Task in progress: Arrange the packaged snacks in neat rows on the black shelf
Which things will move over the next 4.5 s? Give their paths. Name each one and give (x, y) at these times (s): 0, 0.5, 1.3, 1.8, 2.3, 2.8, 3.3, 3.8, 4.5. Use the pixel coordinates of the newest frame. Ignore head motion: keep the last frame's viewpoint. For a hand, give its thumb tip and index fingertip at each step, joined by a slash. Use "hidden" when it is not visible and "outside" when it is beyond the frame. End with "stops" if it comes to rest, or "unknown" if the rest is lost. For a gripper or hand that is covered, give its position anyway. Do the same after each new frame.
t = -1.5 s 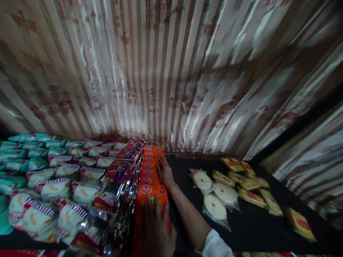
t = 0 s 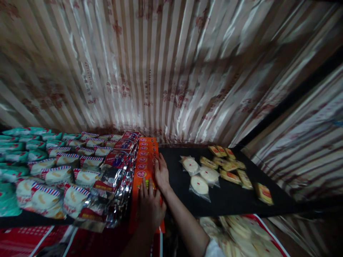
right hand: (156, 160)/(154, 156) (160, 159)/(157, 157) (139, 163)/(139, 156) (138, 164)/(138, 157) (135, 166)/(138, 157) (135, 166)/(137, 156) (156, 150)/(158, 148) (154, 151)/(156, 147) (169, 167)/(165, 162)

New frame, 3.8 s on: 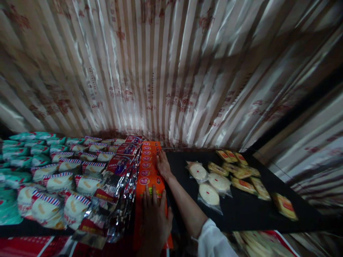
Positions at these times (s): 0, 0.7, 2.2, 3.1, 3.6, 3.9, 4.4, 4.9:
left hand: (172, 207)/(164, 190) (167, 205)/(165, 192) (174, 238)/(172, 221) outside outside outside outside outside
right hand: (158, 156)/(159, 152) (174, 174)/(169, 168) (221, 231)/(208, 215) outside unknown

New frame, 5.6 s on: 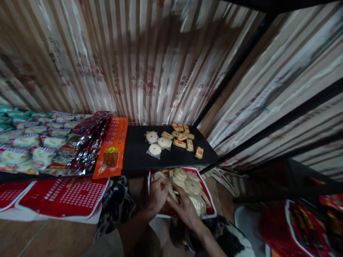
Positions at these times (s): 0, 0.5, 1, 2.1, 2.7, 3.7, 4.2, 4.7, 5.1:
round white cake in clear wrapper: (167, 186) (156, 154) (142, 137) (134, 122) stops
round white cake in clear wrapper: (152, 136) (152, 136) (152, 136) hidden (152, 136) (144, 134) (137, 135) (134, 132) (135, 125)
left hand: (165, 185)/(167, 187) (149, 150)/(148, 151) (137, 140)/(137, 140) (135, 130)/(137, 127) (139, 133)/(142, 131) (143, 133)/(144, 134) (135, 134)/(137, 134) (130, 126)/(131, 125) (130, 132)/(133, 129)
right hand: (170, 197)/(170, 184) (160, 153)/(160, 150) (143, 136)/(147, 139) (137, 123)/(138, 124) (153, 126)/(154, 124) (148, 131)/(146, 130) (143, 131)/(143, 125) (139, 132)/(138, 131) (139, 130)/(138, 129)

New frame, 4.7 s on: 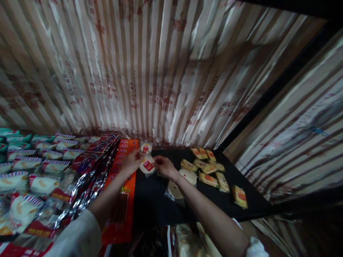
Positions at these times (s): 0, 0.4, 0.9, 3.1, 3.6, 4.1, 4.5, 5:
round white cake in clear wrapper: (147, 166) (146, 153) stops
round white cake in clear wrapper: hidden (167, 168) (167, 168) (147, 159) stops
round white cake in clear wrapper: (188, 176) (188, 176) (188, 176) (188, 176) (188, 176) (187, 179) (183, 181) (175, 179)
left hand: (143, 157)/(143, 155) (142, 164)/(145, 158) (145, 166)/(147, 158) (143, 166)/(144, 160) (145, 169)/(148, 161) (153, 172)/(156, 168) (170, 192)/(174, 189) (167, 185)/(164, 170)
right hand: (152, 165)/(151, 162) (151, 158)/(150, 157) (150, 156)/(150, 156) (150, 156)/(150, 153) (151, 157)/(152, 153) (173, 164)/(172, 160) (180, 186)/(181, 175) (179, 177)/(176, 178)

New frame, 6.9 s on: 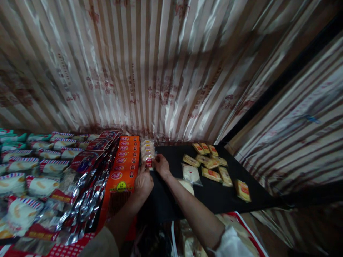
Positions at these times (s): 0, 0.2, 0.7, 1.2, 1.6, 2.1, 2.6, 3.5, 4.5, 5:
round white cake in clear wrapper: (185, 189) (185, 189) (183, 190) (176, 206) (164, 193) (153, 176) (150, 169) (150, 168) stops
round white cake in clear wrapper: (191, 173) (191, 173) (191, 173) (191, 173) (191, 173) (191, 173) (191, 173) (190, 178) (167, 207) (153, 186)
left hand: (147, 175)/(148, 165) (148, 175)/(148, 166) (185, 216)/(185, 196) (170, 207)/(175, 208) (155, 184)/(158, 181) (143, 179)/(145, 169) (145, 178)/(148, 169) (154, 185)/(156, 177) (160, 208)/(162, 205) (146, 188)/(148, 183)
right hand: (153, 160)/(154, 157) (156, 160)/(157, 156) (189, 194)/(184, 190) (192, 219)/(179, 209) (171, 199)/(168, 198) (159, 177)/(155, 173) (156, 168)/(156, 164) (180, 176)/(179, 171) (171, 212)/(167, 195) (157, 183)/(160, 181)

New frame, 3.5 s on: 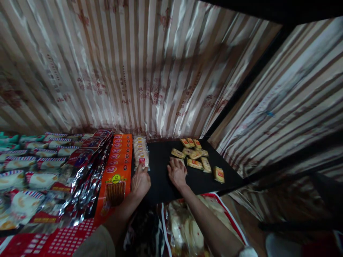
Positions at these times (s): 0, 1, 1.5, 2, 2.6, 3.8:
round white cake in clear wrapper: (177, 167) (156, 189) (145, 175) (142, 166) (142, 165) (142, 168)
left hand: (146, 174)/(148, 168) (151, 192)/(152, 190) (139, 177)/(141, 174) (143, 179)/(145, 167) (145, 181)/(146, 168) (146, 183)/(146, 172)
right hand: (169, 166)/(168, 162) (159, 192)/(156, 180) (148, 171)/(151, 170) (147, 163)/(146, 161) (147, 165)/(147, 160) (150, 168)/(148, 163)

